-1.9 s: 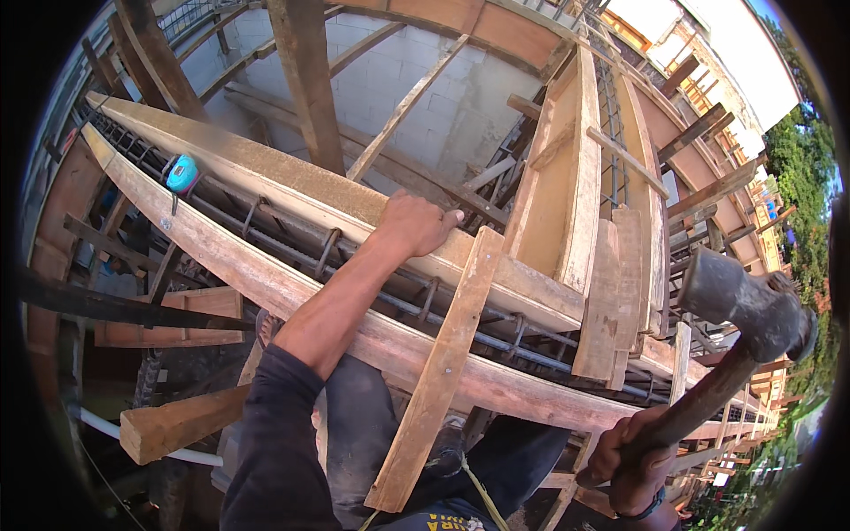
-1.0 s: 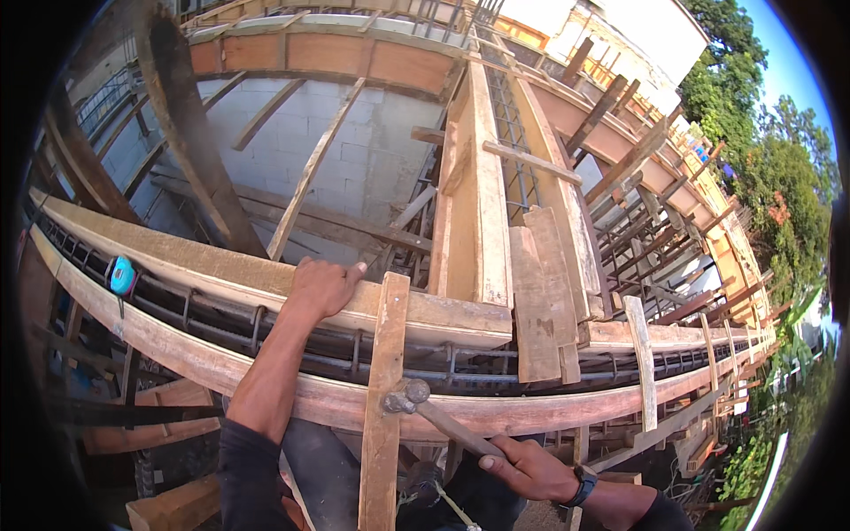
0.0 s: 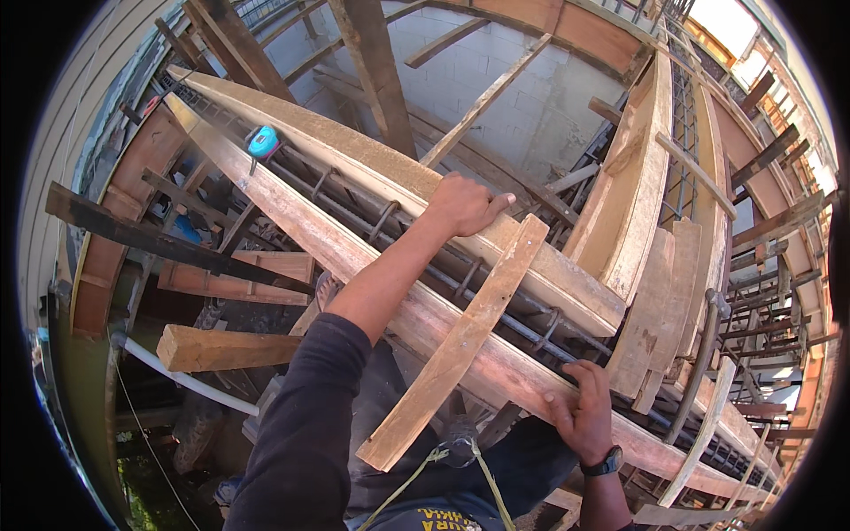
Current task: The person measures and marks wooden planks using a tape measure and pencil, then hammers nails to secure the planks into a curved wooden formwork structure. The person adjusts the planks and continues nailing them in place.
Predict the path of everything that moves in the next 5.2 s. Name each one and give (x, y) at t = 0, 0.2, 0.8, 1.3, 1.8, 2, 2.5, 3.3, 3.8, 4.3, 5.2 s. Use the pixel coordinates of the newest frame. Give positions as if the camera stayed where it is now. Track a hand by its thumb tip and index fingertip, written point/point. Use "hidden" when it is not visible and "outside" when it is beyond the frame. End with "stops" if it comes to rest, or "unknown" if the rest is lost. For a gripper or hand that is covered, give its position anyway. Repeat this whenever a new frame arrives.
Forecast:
white cigarette: hidden hidden hidden hidden (330, 426) (345, 388) (352, 381) hidden hidden hidden (355, 380)
left hand: (510, 200)/(481, 211) (508, 194)/(494, 195) (424, 506)/(397, 458) outside (429, 477)/(344, 413) (414, 423)/(344, 377) (425, 416)/(365, 368) (394, 387)/(374, 345) (372, 363)/(357, 326) (357, 357)/(351, 306) (422, 424)/(358, 365)
right hand: (560, 394)/(582, 366) (520, 414)/(557, 366) (525, 413)/(559, 368) (526, 405)/(563, 365) (526, 407)/(564, 364) (523, 412)/(560, 369) (508, 407)/(542, 365) (495, 396)/(530, 355) (471, 386)/(519, 338) (482, 378)/(524, 341) (522, 409)/(558, 368)

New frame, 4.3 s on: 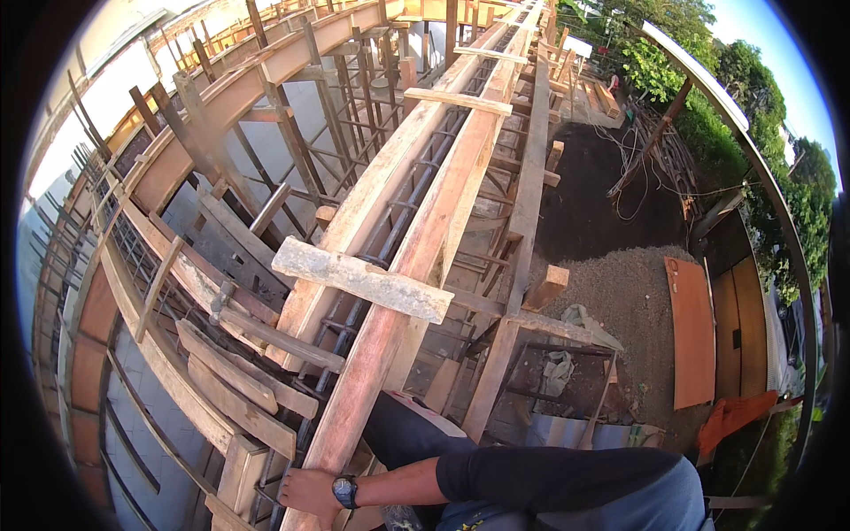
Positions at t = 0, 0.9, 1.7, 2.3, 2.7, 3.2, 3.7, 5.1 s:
right hand: (328, 528)/(293, 498) (338, 509)/(298, 485) (333, 499)/(290, 469) (326, 505)/(282, 472) (314, 499)/(268, 471) (314, 495)/(266, 479) (318, 499)/(268, 480) (332, 491)/(288, 474)

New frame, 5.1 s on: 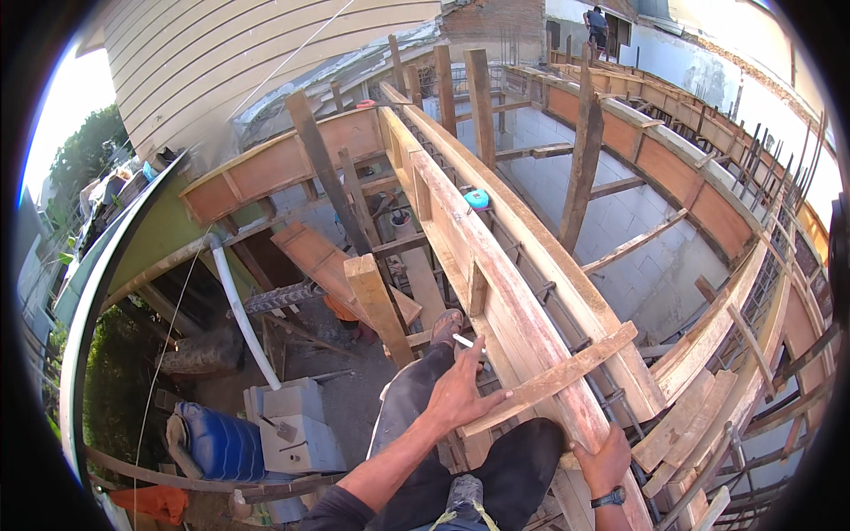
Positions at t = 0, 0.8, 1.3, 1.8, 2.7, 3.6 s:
white cigarette: (466, 342) (345, 234) (346, 244) (349, 256) (353, 277) (272, 67)
left hand: (505, 389)/(475, 331) (370, 240)/(351, 227) (360, 252)/(348, 242) (350, 265)/(344, 263) (369, 293)/(359, 282) (294, 77)/(273, 72)
right hand: (575, 448)/(613, 426) (569, 452)/(606, 432) (565, 457)/(605, 435) (556, 462)/(594, 443) (618, 255)/(659, 257) (630, 95)/(618, 109)

